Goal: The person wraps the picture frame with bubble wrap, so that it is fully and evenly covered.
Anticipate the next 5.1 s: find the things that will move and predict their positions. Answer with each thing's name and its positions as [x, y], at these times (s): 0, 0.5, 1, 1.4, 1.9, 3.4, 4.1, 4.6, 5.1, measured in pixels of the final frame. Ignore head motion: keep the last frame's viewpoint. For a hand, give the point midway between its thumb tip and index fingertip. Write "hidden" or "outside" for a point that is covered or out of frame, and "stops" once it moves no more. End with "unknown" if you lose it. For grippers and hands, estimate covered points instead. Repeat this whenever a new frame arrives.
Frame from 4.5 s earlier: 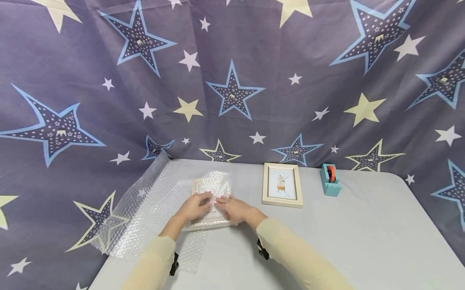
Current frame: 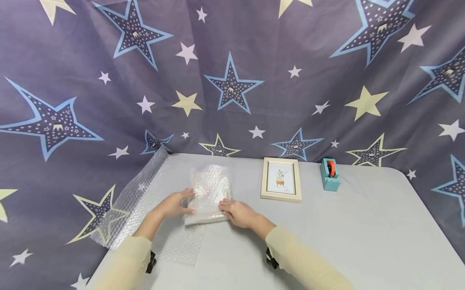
left hand: [191, 201] [190, 203] [193, 188] [198, 188] [199, 188] unknown
right hand: [217, 209] [217, 208] [217, 209] [218, 209] [218, 209] [239, 197] [322, 174] [329, 177] [328, 180]

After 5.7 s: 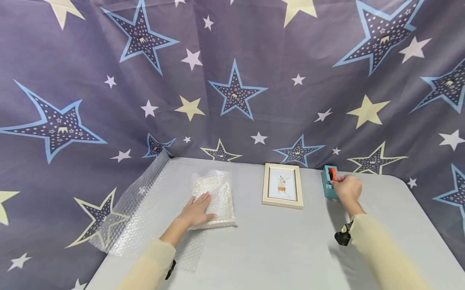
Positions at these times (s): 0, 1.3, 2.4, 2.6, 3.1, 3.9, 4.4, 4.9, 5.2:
right hand: [330, 181] [331, 182] [329, 194] [329, 194] [329, 195] [328, 191] [327, 195] [331, 197] [332, 196]

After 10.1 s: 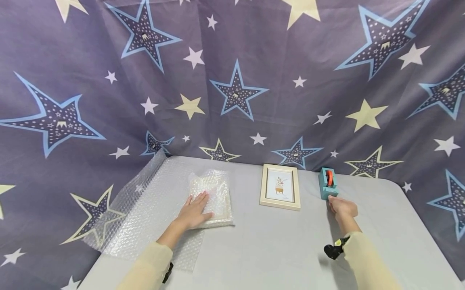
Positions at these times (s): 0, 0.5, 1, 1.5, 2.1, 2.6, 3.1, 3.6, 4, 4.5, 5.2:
piece of clear tape: hidden hidden hidden hidden [326, 205] [317, 201] [296, 193] [273, 190] [252, 189] [230, 190] [213, 195]

